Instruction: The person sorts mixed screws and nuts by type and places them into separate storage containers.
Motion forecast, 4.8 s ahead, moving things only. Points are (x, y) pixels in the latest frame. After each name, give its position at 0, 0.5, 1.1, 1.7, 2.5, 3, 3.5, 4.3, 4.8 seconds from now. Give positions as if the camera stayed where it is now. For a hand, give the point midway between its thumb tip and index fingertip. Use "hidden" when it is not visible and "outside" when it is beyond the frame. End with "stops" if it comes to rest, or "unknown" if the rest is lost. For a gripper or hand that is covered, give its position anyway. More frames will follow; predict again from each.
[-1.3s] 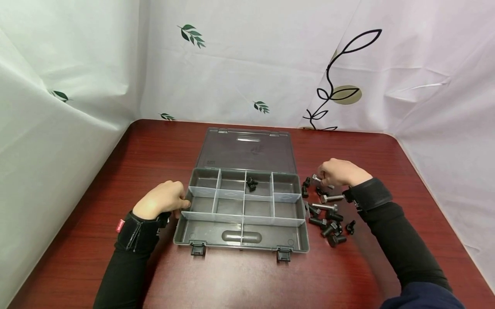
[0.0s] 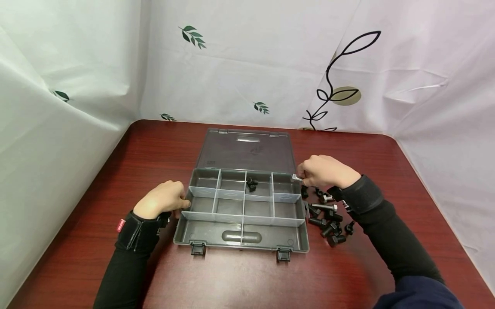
silver hex bolt: (299, 179) (288, 181) (271, 189) (260, 197) (258, 210) stops
right hand: (308, 183) (296, 185) (281, 191) (270, 196) (260, 192) (272, 186) (284, 182) (306, 178) (320, 181)

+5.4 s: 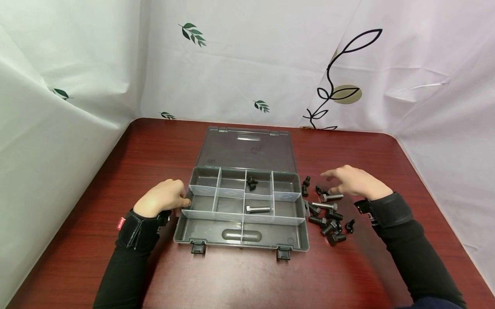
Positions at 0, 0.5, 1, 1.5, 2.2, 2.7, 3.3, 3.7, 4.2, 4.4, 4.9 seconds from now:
silver hex bolt: (333, 197) (333, 197) (329, 197) (329, 197) (329, 196) (330, 195) (328, 187) (321, 181) (311, 177) (305, 176) (292, 178)
right hand: (328, 186) (334, 196) (335, 198) (335, 199) (335, 200) (337, 199) (336, 191) (330, 184) (319, 181) (313, 179) (299, 180)

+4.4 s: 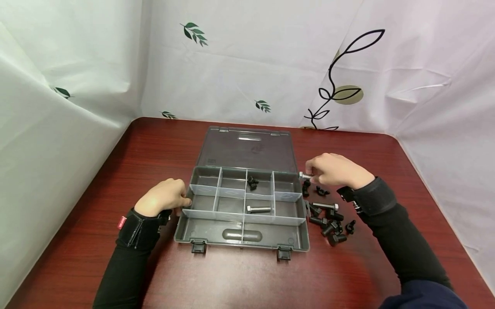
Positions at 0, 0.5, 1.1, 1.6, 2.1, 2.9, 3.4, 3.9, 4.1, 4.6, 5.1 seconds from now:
silver hex bolt: (306, 176) (293, 178) (280, 182) (270, 187) (262, 192) (257, 198) (258, 203) stops
right hand: (314, 180) (300, 181) (286, 184) (279, 188) (271, 193) (262, 198) (259, 190) (263, 187) (265, 186) (273, 185) (285, 183)

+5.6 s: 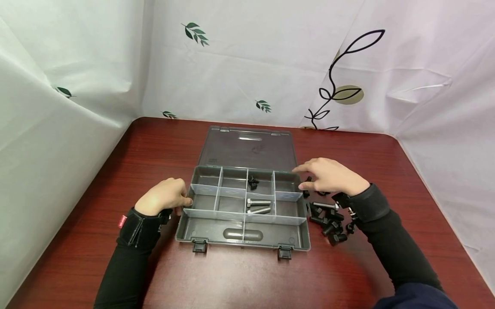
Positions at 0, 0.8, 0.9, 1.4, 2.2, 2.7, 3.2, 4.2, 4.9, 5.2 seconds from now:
small black screw with washer: (323, 193) (323, 193) (323, 193) (323, 193) (321, 190) (321, 191) (321, 190) (321, 184) (313, 178) (308, 176)
right hand: (299, 181) (317, 182) (319, 183) (324, 188) (322, 192) (320, 192) (321, 191) (322, 183) (313, 176) (309, 175)

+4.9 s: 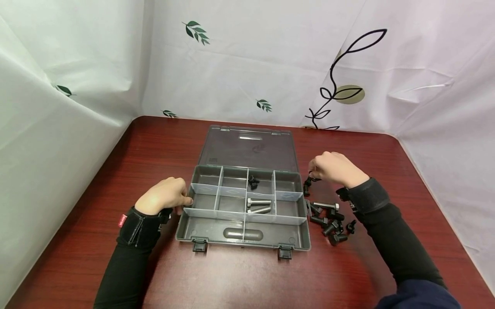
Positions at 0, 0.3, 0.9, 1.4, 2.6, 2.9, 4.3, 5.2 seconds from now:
small black screw with washer: (314, 178) (309, 176) (302, 175) (295, 173) (281, 184) stops
right hand: (314, 176) (310, 175) (301, 173) (294, 174) (286, 171) (288, 171) (324, 177) (333, 188)

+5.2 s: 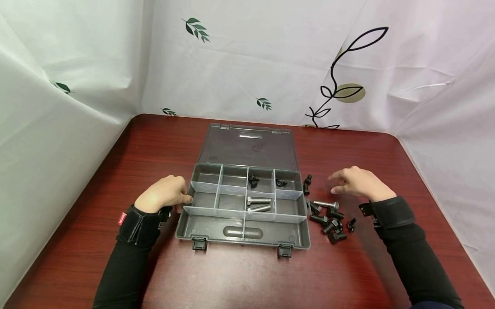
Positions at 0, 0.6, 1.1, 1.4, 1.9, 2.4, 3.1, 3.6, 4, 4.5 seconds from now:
short black screw: (308, 179) (308, 179) (308, 179) (308, 180) (308, 179) (309, 179) (312, 173) (308, 166) (295, 166) (281, 166)
right hand: (333, 187) (315, 182) (309, 184) (309, 184) (309, 184) (311, 182) (315, 175) (311, 168) (296, 168) (283, 168)

